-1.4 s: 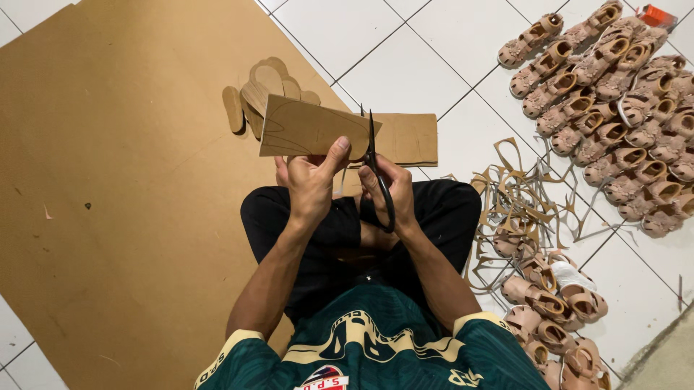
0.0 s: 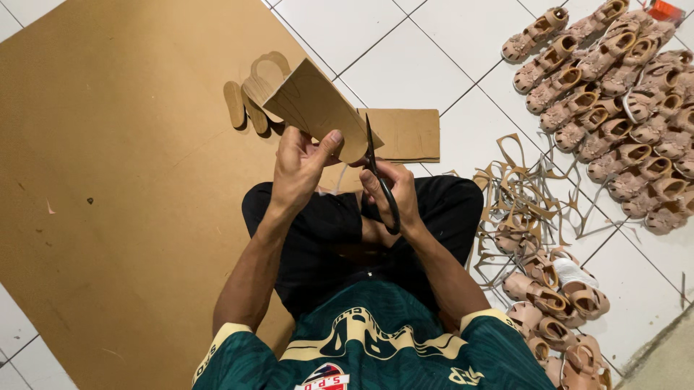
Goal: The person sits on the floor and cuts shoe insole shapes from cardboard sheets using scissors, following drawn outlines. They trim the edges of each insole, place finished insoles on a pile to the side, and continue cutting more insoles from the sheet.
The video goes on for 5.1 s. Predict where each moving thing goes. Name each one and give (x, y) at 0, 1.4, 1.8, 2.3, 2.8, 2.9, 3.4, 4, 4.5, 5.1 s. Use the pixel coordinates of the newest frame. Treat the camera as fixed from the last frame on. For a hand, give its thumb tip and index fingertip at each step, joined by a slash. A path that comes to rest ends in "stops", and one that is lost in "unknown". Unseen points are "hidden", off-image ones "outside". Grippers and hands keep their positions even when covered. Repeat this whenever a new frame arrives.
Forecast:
black-handled scissors: (372, 166) (379, 176) (372, 182) (383, 180) (385, 183) (381, 181) (389, 182) stops
cardboard piece with insole outline: (318, 110) (336, 121) (331, 131) (347, 140) (350, 140) (346, 142) (356, 157) (358, 164) (360, 167) (361, 173)
left hand: (336, 133)/(328, 127) (345, 134)/(342, 128) (335, 129)/(328, 112) (351, 141)/(345, 134) (351, 140)/(347, 126) (348, 133)/(346, 122) (356, 146)/(353, 135) (358, 145)/(359, 136) (361, 147)/(363, 140) (364, 155)/(364, 145)
right hand: (361, 172)/(355, 171) (367, 182)/(365, 182) (364, 192)/(358, 184) (364, 181)/(365, 170) (367, 180)/(368, 172) (366, 182)/(367, 175) (376, 180)/(369, 166) (373, 178)/(368, 165) (375, 177)/(369, 162) (375, 180)/(373, 166)

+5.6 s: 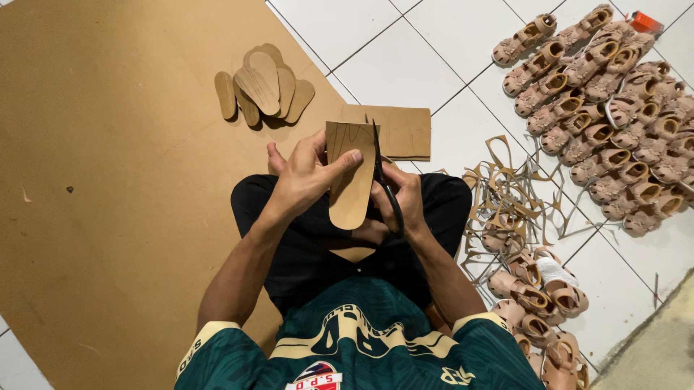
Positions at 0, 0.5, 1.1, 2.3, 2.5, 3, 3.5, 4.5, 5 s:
black-handled scissors: (380, 175) (380, 177) (377, 165) (367, 196) stops
cardboard piece with insole outline: (350, 173) (349, 177) (338, 146) (347, 169) (341, 163) stops
left hand: (358, 155)/(357, 145) (360, 159)/(358, 145) (317, 138)/(333, 115) (332, 153)/(339, 159) (330, 170)/(336, 196) (349, 190)/(377, 203) (346, 195)/(369, 212) (355, 200)/(373, 212) (355, 199)/(370, 212)
right hand: (366, 179)/(365, 167) (367, 183)/(365, 170) (362, 167)/(360, 165) (363, 207)/(376, 182) (372, 195)/(380, 197) (402, 191)/(384, 229) (413, 190)/(389, 228) stops

